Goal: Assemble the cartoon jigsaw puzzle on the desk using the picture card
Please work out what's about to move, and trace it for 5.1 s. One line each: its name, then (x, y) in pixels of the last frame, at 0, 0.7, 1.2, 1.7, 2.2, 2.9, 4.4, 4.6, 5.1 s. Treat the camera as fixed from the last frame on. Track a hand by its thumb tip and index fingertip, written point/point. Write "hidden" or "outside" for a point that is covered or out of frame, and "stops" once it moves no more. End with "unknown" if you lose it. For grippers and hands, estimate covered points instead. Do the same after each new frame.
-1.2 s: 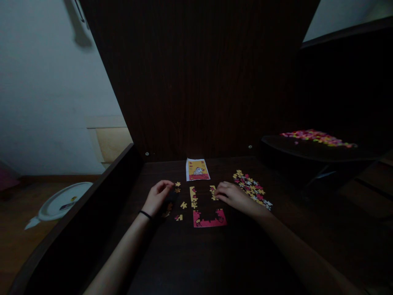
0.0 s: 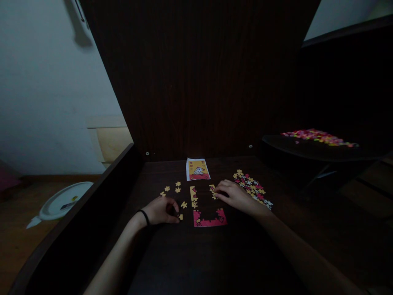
wide yellow jigsaw piece: (166, 214) (166, 214) (166, 214) (166, 214) (166, 214) (166, 214) (170, 212) (178, 210) (200, 205)
left hand: (178, 222)/(179, 215) (175, 218)/(177, 216) (174, 207)/(172, 205) (165, 191)/(168, 186) (169, 196)/(176, 186) (152, 193)/(161, 181) (171, 212)/(170, 212) (182, 200)/(181, 202) (198, 211)/(201, 210)
right hand: (215, 195)/(213, 195) (218, 190)/(217, 195) (217, 190)/(216, 195) (216, 191)/(216, 195) (215, 191)/(214, 194) (215, 191)/(214, 193) (215, 191)/(214, 194) (214, 192)/(211, 194) (201, 210)/(201, 207)

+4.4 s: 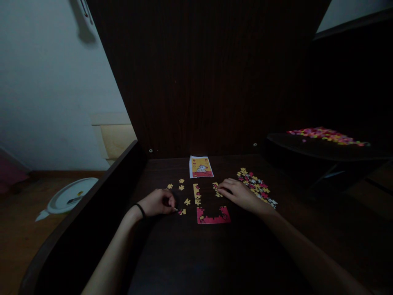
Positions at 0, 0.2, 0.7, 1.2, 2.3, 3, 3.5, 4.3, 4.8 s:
wide yellow jigsaw piece: (173, 208) (181, 207) (203, 202) (206, 200) (205, 202) (205, 203) (203, 200) (203, 193) (211, 184)
left hand: (174, 209)/(173, 209) (185, 197)/(185, 199) (202, 208)/(204, 207) (204, 208)/(206, 201) (201, 205)/(202, 202) (200, 205)/(201, 205) (198, 202)/(200, 202) (199, 194)/(199, 194) (207, 183)/(208, 184)
right hand: (219, 189)/(217, 191) (217, 190)/(214, 191) (204, 207)/(204, 204) (206, 204)/(207, 201) (206, 202)/(207, 201) (222, 179)/(218, 184) (231, 173)/(226, 181) (229, 174)/(225, 181) (225, 178)/(221, 182)

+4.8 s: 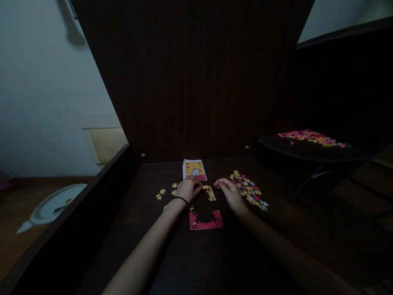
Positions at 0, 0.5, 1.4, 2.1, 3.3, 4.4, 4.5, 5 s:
left hand: (201, 186)/(202, 188) (198, 188)/(200, 189) (199, 187)/(200, 188) (199, 189)/(206, 190) (180, 182)/(186, 179) (157, 189)/(161, 185) (158, 188)/(162, 185) (171, 194)/(176, 187)
right hand: (218, 181)/(215, 186) (215, 187)/(212, 186) (214, 191)/(207, 191) (213, 190)/(207, 191) (211, 192)/(205, 191) stops

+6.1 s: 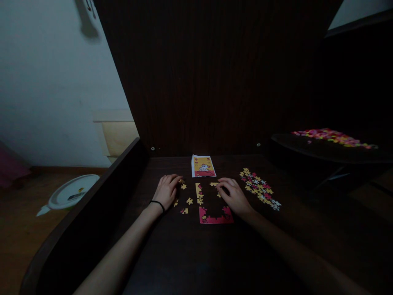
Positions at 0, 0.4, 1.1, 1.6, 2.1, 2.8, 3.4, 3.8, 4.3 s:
small yellow jigsaw piece: (176, 202) (176, 202) (176, 202) (176, 202) (177, 202) (177, 200) (184, 198) (201, 198) (204, 176)
left hand: (175, 186)/(182, 179) (174, 189)/(182, 184) (156, 184)/(160, 189) (175, 205)/(169, 202) (176, 204)/(176, 201) (174, 202)/(176, 197) (183, 199)/(181, 199) (200, 200)/(198, 198) (192, 188)/(198, 181)

